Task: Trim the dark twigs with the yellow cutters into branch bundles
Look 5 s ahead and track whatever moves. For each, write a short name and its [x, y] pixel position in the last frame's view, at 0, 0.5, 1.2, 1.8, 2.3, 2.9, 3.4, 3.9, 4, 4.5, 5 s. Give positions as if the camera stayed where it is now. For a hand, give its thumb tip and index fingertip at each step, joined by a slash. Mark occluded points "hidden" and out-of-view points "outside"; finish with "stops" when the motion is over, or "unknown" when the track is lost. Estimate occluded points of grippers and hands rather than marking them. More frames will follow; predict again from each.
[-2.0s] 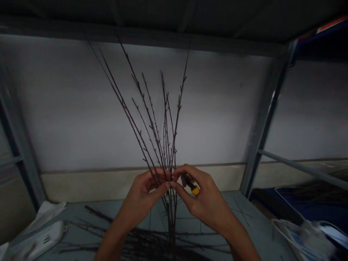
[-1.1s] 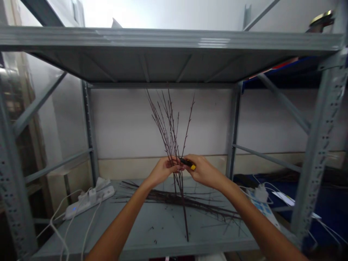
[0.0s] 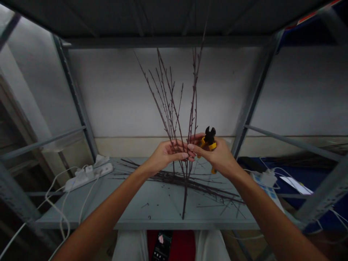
yellow-handled cutters: [209, 144] [209, 145] [211, 145] [195, 139] [192, 138] [193, 140] [191, 145] [186, 145] stops
long dark branching twig: [183, 145] [182, 143] [177, 145] [171, 140] [168, 140] [170, 138] [168, 140] [171, 141] stops
left hand: [189, 156]/[190, 151] [182, 152]/[182, 147] [169, 142]/[171, 145] [172, 145]/[164, 144] [167, 142]/[162, 142] [171, 141]/[166, 143] [173, 142]/[167, 143] [174, 143]/[169, 143] [174, 143]/[169, 144] [177, 149]/[166, 145] [178, 147]/[167, 146]
right hand: [188, 146]/[190, 140] [193, 146]/[193, 149] [197, 142]/[195, 146] [183, 136]/[181, 142] [181, 137]/[181, 142] [182, 139]/[184, 144] [182, 142]/[185, 146] [188, 145]/[186, 143] [188, 144]/[186, 143] [187, 140]/[188, 143] [187, 140]/[188, 144]

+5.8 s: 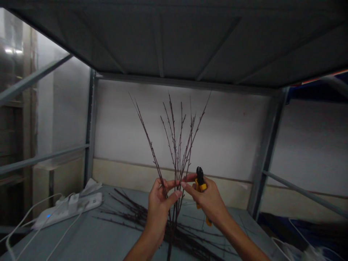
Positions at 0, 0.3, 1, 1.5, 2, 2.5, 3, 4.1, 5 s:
yellow-handled cutters: [201, 186] [201, 185] [200, 187] [202, 189] [202, 186] [203, 184] [203, 187] [193, 165] [194, 170]
long dark branching twig: [175, 181] [170, 185] [171, 182] [173, 177] [170, 176] [169, 177] [169, 179] [176, 170] [175, 170]
left hand: [179, 189]/[172, 185] [173, 189]/[164, 186] [170, 182]/[166, 183] [173, 179]/[166, 182] [169, 176]/[163, 179] [168, 179]/[163, 177] [170, 180]/[165, 177] [181, 170]/[174, 170] [180, 168]/[168, 174]
right hand: [182, 181]/[186, 180] [184, 182]/[188, 183] [183, 182]/[188, 184] [185, 184]/[189, 187] [187, 183]/[191, 185] [186, 181]/[191, 184] [187, 182]/[191, 184] [199, 164]/[196, 164] [196, 167]/[198, 171]

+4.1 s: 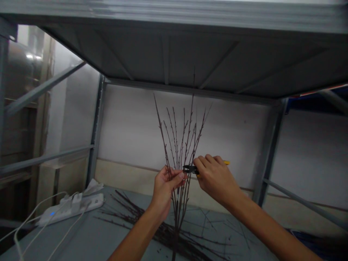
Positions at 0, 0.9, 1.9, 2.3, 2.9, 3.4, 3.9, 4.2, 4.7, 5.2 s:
yellow-handled cutters: [195, 170] [195, 174] [210, 156] [213, 154] [216, 147] [215, 147] [211, 151] [207, 152] [219, 135] [226, 128]
long dark branching twig: [178, 174] [178, 174] [184, 172] [186, 175] [196, 170] [191, 165] [189, 165] [188, 166] [186, 167] [190, 169]
left hand: [184, 174]/[177, 174] [183, 172]/[171, 177] [192, 176]/[190, 169] [195, 177]/[193, 169] [201, 162]/[201, 162] [203, 162]/[201, 160] [200, 161]/[198, 160] [195, 161]/[195, 161] [194, 165]/[193, 165] [198, 173]/[196, 173]
right hand: [201, 169]/[197, 169] [198, 172]/[199, 176] [193, 156]/[194, 155] [197, 152]/[197, 152] [200, 147]/[200, 147] [224, 148]/[218, 148] [218, 148]/[215, 152] [206, 152]/[209, 155] [205, 136]/[203, 140] [209, 130]/[209, 133]

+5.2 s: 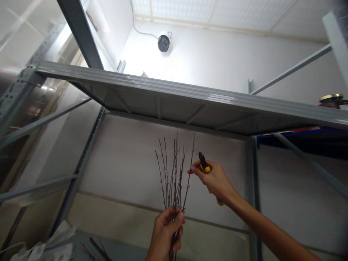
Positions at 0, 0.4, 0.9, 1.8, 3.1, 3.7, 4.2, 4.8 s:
yellow-handled cutters: [205, 165] [203, 165] [201, 166] [198, 167] [176, 162] [175, 183] [172, 168] [170, 167]
long dark branching twig: [176, 207] [181, 205] [178, 205] [174, 208] [152, 194] [115, 193] [117, 188] [114, 187]
left hand: [184, 212]/[183, 212] [186, 202]/[188, 205] [183, 201]/[186, 206] [179, 202]/[183, 207] [155, 189]/[161, 193] [120, 187]/[125, 185] [119, 181]/[125, 181] [118, 181]/[122, 185]
right hand: [192, 167]/[193, 169] [191, 167]/[191, 169] [190, 169]/[190, 172] [187, 169]/[187, 171] [166, 162]/[169, 164] [174, 186]/[169, 180] [171, 173]/[167, 166] [170, 172]/[165, 165]

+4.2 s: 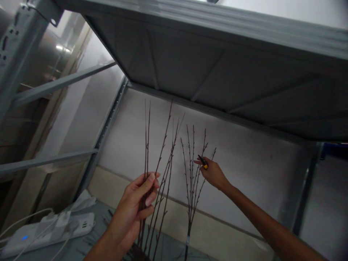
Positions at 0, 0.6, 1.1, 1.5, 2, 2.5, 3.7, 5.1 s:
yellow-handled cutters: [204, 163] [200, 160] [200, 160] [200, 159] [205, 149] [202, 147] [206, 136] [264, 226]
long dark branching twig: [152, 183] [147, 180] [151, 180] [149, 181] [151, 175] [147, 170] [151, 167] [221, 222]
left hand: [155, 176]/[160, 175] [153, 174]/[157, 179] [155, 176]/[160, 180] [155, 176]/[160, 179] [156, 170]/[160, 177] [151, 166]/[156, 173] [156, 164]/[159, 171] [209, 195]/[209, 193]
right hand: [203, 168]/[197, 159] [201, 166]/[194, 157] [201, 166]/[193, 157] [202, 166]/[194, 157] [200, 152]/[200, 149] [195, 149]/[197, 150] [198, 138]/[201, 138] [240, 211]/[234, 212]

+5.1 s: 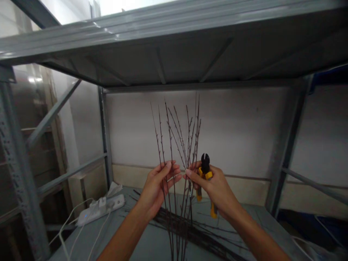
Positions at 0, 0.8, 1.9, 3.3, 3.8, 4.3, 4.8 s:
yellow-handled cutters: [206, 172] [203, 164] [203, 153] [223, 158] [231, 162] [241, 165] [242, 164]
long dark branching twig: [178, 178] [180, 172] [181, 171] [194, 183] [199, 184] [205, 185] [204, 184]
left hand: [171, 163]/[174, 162] [174, 166]/[173, 161] [177, 170]/[175, 160] [189, 185]/[190, 181] [191, 185]/[197, 180] [200, 185]/[203, 184] [207, 195]/[203, 188]
right hand: [186, 168]/[190, 169] [186, 161]/[190, 163] [188, 151]/[192, 152] [206, 154]/[211, 155] [214, 155]/[217, 156] [222, 158]/[225, 158] [222, 157]/[225, 157]

